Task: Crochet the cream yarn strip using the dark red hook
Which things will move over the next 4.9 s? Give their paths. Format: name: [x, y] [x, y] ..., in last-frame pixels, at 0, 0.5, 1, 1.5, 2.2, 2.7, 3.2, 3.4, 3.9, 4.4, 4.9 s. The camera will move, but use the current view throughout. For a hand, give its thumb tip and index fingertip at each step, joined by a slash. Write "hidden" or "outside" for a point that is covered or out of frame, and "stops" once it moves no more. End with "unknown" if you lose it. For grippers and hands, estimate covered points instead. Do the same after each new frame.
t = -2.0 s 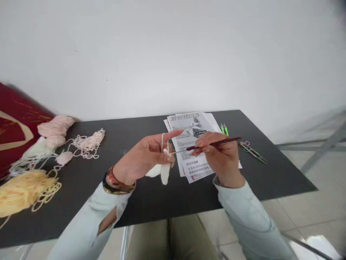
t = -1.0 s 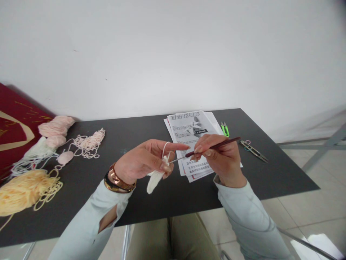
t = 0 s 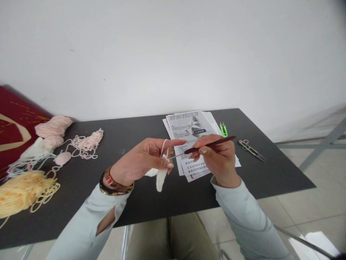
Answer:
dark red crochet hook: [204, 147] [205, 145] [193, 138] [192, 139] [191, 139] [187, 139] [189, 139] [189, 141] [191, 142] [192, 141] [198, 141]
cream crocheted yarn strip: [161, 176] [159, 177] [173, 155] [166, 149] [179, 148] [172, 145] [176, 145] [176, 145] [173, 146] [176, 146] [174, 143]
left hand: [176, 168]/[186, 144] [173, 168]/[186, 146] [180, 152]/[181, 133] [173, 144]/[176, 134] [179, 143]/[169, 123] [173, 143]/[168, 120] [174, 144]/[177, 129] [176, 145]/[176, 125] [175, 145]/[172, 124] [174, 148]/[174, 119] [174, 146]/[162, 110]
right hand: [198, 148]/[198, 145] [203, 145]/[200, 144] [195, 135]/[191, 136] [190, 136]/[186, 137] [190, 136]/[185, 135] [187, 136]/[177, 138] [189, 138]/[181, 138] [190, 138]/[182, 138] [190, 141]/[185, 139] [194, 139]/[188, 137] [194, 140]/[192, 136]

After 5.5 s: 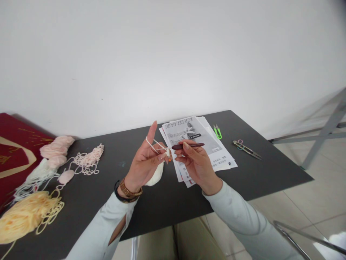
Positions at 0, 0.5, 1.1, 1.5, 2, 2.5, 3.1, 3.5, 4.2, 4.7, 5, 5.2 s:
dark red crochet hook: [184, 147] [190, 151] [186, 159] [181, 157] [177, 154] [183, 152] [194, 151] [199, 157] [203, 187] [194, 199] [181, 196] [178, 190]
cream crocheted yarn strip: [169, 153] [168, 153] [168, 150] [163, 157] [156, 166] [153, 175] [153, 176] [153, 175] [154, 172] [159, 168] [158, 163] [158, 160]
left hand: [167, 156]/[154, 123] [169, 156]/[156, 123] [169, 152]/[154, 123] [161, 158]/[154, 122] [154, 166]/[155, 128] [152, 173]/[160, 137] [152, 173]/[163, 139] [152, 172]/[161, 137] [151, 168]/[163, 137] [159, 168]/[164, 133] [155, 154]/[163, 133] [158, 152]/[163, 132]
right hand: [185, 144]/[180, 142] [184, 149]/[184, 148] [182, 159]/[177, 154] [179, 159]/[179, 154] [183, 151]/[176, 150] [185, 146]/[180, 151] [191, 154]/[185, 157] [194, 160]/[187, 161] [183, 186]/[174, 185] [179, 192]/[174, 189] [172, 191]/[170, 190] [174, 191]/[168, 187]

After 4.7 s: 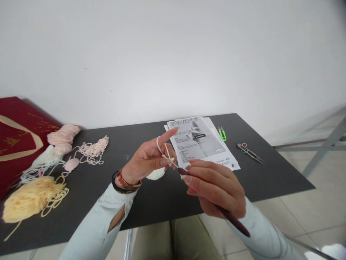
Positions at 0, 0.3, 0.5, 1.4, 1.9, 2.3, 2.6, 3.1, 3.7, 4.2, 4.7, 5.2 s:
dark red crochet hook: [205, 194] [190, 190] [187, 185] [189, 177] [201, 182] [220, 153] [212, 146] [195, 144] [189, 142] [188, 142] [190, 145] [188, 161]
cream crocheted yarn strip: [169, 162] [169, 157] [169, 154] [171, 149] [171, 151] [171, 160] [170, 162] [172, 156] [174, 148] [174, 146] [173, 144] [176, 147]
left hand: [169, 162]/[176, 129] [167, 148]/[175, 128] [169, 146]/[175, 127] [167, 150]/[155, 119] [167, 150]/[159, 120] [169, 156]/[168, 123] [168, 159]/[169, 125] [170, 155]/[171, 128] [171, 148]/[169, 122] [174, 143]/[163, 122] [173, 142]/[154, 121] [172, 147]/[165, 121]
right hand: [190, 186]/[186, 183] [181, 185]/[180, 184] [183, 185]/[177, 181] [186, 176]/[178, 169] [192, 178]/[185, 173] [213, 152]/[206, 150] [214, 140]/[205, 144] [198, 138]/[191, 142] [188, 138]/[183, 139] [190, 138]/[184, 137] [186, 142]/[183, 139] [186, 162]/[178, 157]

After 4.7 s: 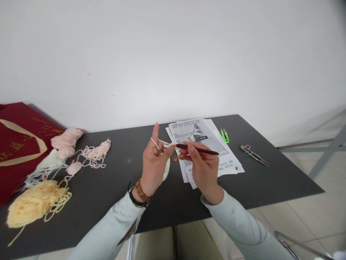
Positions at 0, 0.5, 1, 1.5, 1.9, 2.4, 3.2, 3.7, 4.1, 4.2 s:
dark red crochet hook: [193, 149] [192, 166] [197, 157] [204, 156] [207, 155] [207, 155] [196, 151] [192, 149] stops
cream crocheted yarn strip: [176, 147] [179, 151] [178, 156] [178, 163] [175, 168] [172, 174] [182, 164] [180, 160] [177, 160] [177, 160]
left hand: [175, 146]/[156, 124] [174, 151]/[167, 124] [173, 153]/[169, 124] [174, 157]/[173, 127] [174, 160]/[177, 130] [173, 164]/[182, 137] [181, 164]/[186, 140] [182, 157]/[185, 140] [178, 153]/[183, 141] [179, 154]/[181, 140]
right hand: [189, 146]/[186, 143] [189, 166]/[181, 162] [200, 157]/[198, 153] [206, 155]/[202, 151] [209, 157]/[206, 153] [210, 154]/[206, 152] [198, 148]/[194, 148] [192, 144]/[186, 147] stops

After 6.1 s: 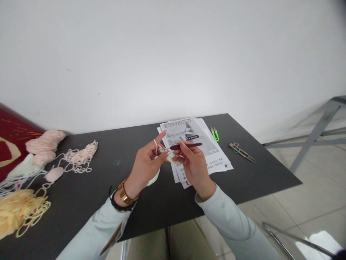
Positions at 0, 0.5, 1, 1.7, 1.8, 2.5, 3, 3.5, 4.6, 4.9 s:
dark red crochet hook: [183, 146] [183, 146] [185, 146] [186, 146] [186, 146] [195, 147] [197, 149] [184, 147] [185, 150] [186, 151]
left hand: [172, 151]/[165, 131] [170, 151]/[162, 131] [172, 152]/[161, 130] [172, 152]/[159, 129] [172, 152]/[157, 129] [171, 152]/[163, 135] [171, 153]/[160, 132] [171, 152]/[155, 129] [168, 155]/[167, 131] [167, 156]/[168, 131]
right hand: [183, 144]/[180, 143] [184, 143]/[181, 144] [185, 143]/[182, 144] [187, 143]/[184, 144] [187, 143]/[184, 144] [194, 144]/[191, 146] [195, 145]/[192, 146] [184, 144]/[182, 144] [178, 152]/[181, 149] [180, 154]/[182, 150]

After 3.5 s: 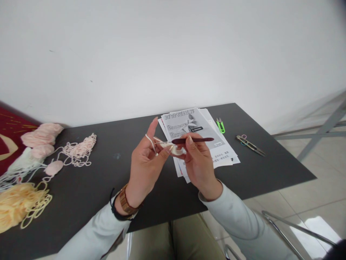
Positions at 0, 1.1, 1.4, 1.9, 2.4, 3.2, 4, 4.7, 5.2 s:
dark red crochet hook: [188, 141] [189, 145] [191, 146] [193, 147] [194, 147] [195, 144] [204, 142] [211, 146] [211, 161]
cream crocheted yarn strip: [177, 151] [175, 153] [175, 155] [173, 155] [173, 156] [175, 155] [176, 156] [176, 155] [170, 150]
left hand: [173, 147]/[155, 120] [169, 150]/[168, 121] [169, 152]/[169, 122] [172, 159]/[172, 124] [172, 163]/[172, 123] [176, 158]/[170, 123] [177, 157]/[171, 125] [174, 157]/[168, 123] unknown
right hand: [188, 137]/[185, 137] [181, 147]/[184, 143] [183, 149]/[186, 145] [184, 152]/[189, 148] [184, 152]/[190, 148] [188, 144]/[189, 143] [202, 141]/[199, 144] [205, 145]/[202, 147] [191, 158]/[190, 156]

